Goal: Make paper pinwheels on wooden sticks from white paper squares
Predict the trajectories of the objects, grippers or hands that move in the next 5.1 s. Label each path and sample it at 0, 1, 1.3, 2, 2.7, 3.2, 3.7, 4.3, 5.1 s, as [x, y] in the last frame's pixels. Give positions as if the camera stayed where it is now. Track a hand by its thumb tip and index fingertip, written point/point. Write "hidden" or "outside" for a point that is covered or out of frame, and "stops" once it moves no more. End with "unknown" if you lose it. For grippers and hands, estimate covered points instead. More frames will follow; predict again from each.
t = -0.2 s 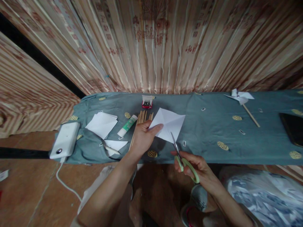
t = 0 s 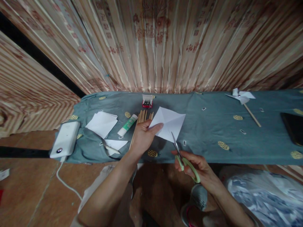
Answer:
creased white paper square: [167, 124] [166, 124] [166, 124] [169, 127] [170, 127] [163, 123] [179, 150] [183, 133] [168, 121]
green-handled scissors: [181, 158] [181, 157] [181, 157] [182, 156] [181, 156] [196, 156] [202, 142] [207, 137] [190, 159]
left hand: [163, 125]/[161, 124] [163, 126]/[161, 126] [162, 126]/[161, 126] [167, 128]/[164, 130] [167, 129]/[164, 129] [161, 125]/[159, 124] [176, 147]/[173, 148] [195, 148]/[188, 144] [171, 126]/[168, 122]
right hand: [184, 170]/[172, 153] [180, 167]/[172, 153] [179, 167]/[173, 154] [180, 166]/[174, 155] [179, 166]/[173, 155] [195, 161]/[186, 151] [191, 149]/[194, 139] [192, 142]/[199, 136] [190, 170]/[179, 156]

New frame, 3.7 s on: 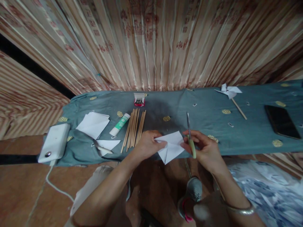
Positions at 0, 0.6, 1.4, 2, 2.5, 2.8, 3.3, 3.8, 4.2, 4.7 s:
creased white paper square: [169, 146] [173, 129] [158, 118] [161, 120] [161, 121] [161, 121] [160, 121] [163, 123] stops
green-handled scissors: [190, 137] [195, 132] [179, 154] [174, 156] [174, 155] stops
left hand: [167, 143]/[164, 145] [183, 143]/[178, 139] [161, 123]/[158, 119] [163, 126]/[160, 126] [164, 126]/[161, 125] [163, 125]/[160, 127] [162, 125]/[159, 123] [163, 129]/[159, 125] stops
right hand: [181, 145]/[183, 135] [181, 138]/[188, 131] [179, 164]/[170, 152] [170, 167]/[165, 157] [170, 165]/[165, 156] [169, 165]/[165, 156] [169, 165]/[165, 158] stops

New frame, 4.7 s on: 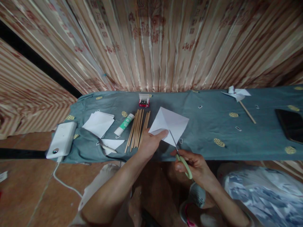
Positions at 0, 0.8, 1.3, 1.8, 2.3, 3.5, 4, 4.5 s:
creased white paper square: [169, 125] [163, 122] [178, 138] [184, 139] [179, 133] [168, 122] [167, 122] [169, 124]
green-handled scissors: [179, 155] [179, 161] [206, 139] [207, 136] [203, 136] [182, 156] stops
left hand: [169, 131]/[166, 127] [165, 125]/[161, 120] [173, 141]/[170, 140] [177, 135]/[179, 140] [177, 132]/[179, 134] [166, 123]/[166, 123] stops
right hand: [173, 165]/[171, 158] [174, 171]/[170, 160] [201, 144]/[193, 137] [194, 139]/[197, 133] [191, 138]/[192, 135] [177, 165]/[171, 156] [174, 164]/[172, 156] [174, 164]/[173, 155]

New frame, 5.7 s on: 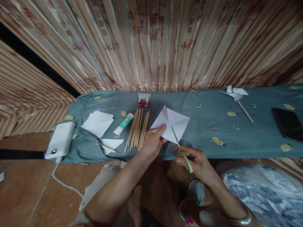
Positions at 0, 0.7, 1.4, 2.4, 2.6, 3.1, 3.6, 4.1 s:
creased white paper square: [170, 124] [167, 122] [174, 140] [172, 132] [164, 124] [166, 124] stops
green-handled scissors: [182, 152] [180, 155] [206, 139] [196, 139] [188, 150] [180, 158] stops
left hand: [169, 125]/[168, 125] [166, 123]/[165, 123] [174, 137]/[171, 137] [177, 135]/[172, 131] [169, 127]/[165, 122] [168, 129]/[165, 126] [171, 130]/[168, 128] [170, 130]/[167, 128]
right hand: [174, 160]/[173, 153] [173, 163]/[172, 155] [193, 145]/[194, 138] [184, 143]/[186, 138] [184, 155]/[178, 148] [176, 166]/[171, 161] stops

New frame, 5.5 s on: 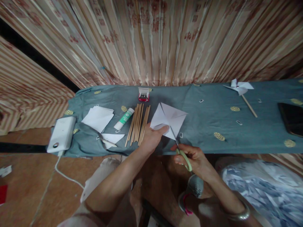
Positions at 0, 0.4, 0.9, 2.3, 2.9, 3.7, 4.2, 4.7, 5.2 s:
creased white paper square: [168, 120] [170, 121] [170, 122] [170, 128] stops
green-handled scissors: [180, 150] [180, 150] [180, 150] [195, 127] [193, 125] [189, 117] stops
green and white glue stick: [124, 119] [124, 119] [124, 119] [124, 119] [124, 117] [157, 135] [187, 121] [189, 120] [185, 119]
white glue stick cap: [118, 126] [118, 126] [118, 126] [118, 126] [128, 131] [145, 140] [149, 126] [153, 120] [152, 119]
left hand: [170, 126]/[167, 123] [171, 127]/[168, 125] [171, 127]/[168, 124] [165, 135]/[164, 119] [130, 123]/[128, 113] [157, 140]/[161, 136] [153, 129]/[154, 122] [157, 123]/[156, 116] [154, 123]/[155, 111]
right hand: [173, 161]/[172, 153] [173, 160]/[171, 153] [173, 160]/[173, 153] [194, 132]/[201, 127] [194, 127]/[199, 128] [158, 134]/[153, 130] [187, 119]/[184, 118] stops

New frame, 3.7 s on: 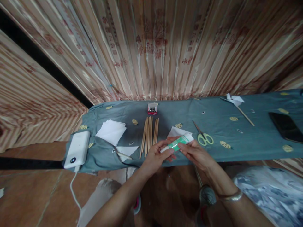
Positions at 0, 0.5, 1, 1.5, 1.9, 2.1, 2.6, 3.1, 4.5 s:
green and white glue stick: [176, 144] [199, 132] [200, 130] [197, 130] [205, 128] [199, 128] [191, 127] [191, 127] [185, 128]
white glue stick cap: [164, 150] [162, 137] [165, 131] stops
left hand: [178, 150]/[177, 146] [166, 140]/[167, 133] [168, 134]/[167, 127] [165, 134]/[166, 123] [180, 149]/[183, 139] [185, 159]/[186, 143] [185, 158]/[184, 144] stops
right hand: [177, 144]/[170, 141] [198, 129]/[195, 129] [199, 131]/[195, 131] [198, 130]/[193, 130] [208, 127]/[202, 129] [202, 126]/[199, 132] [190, 131]/[189, 129] [184, 132]/[188, 132] [179, 135]/[183, 133]

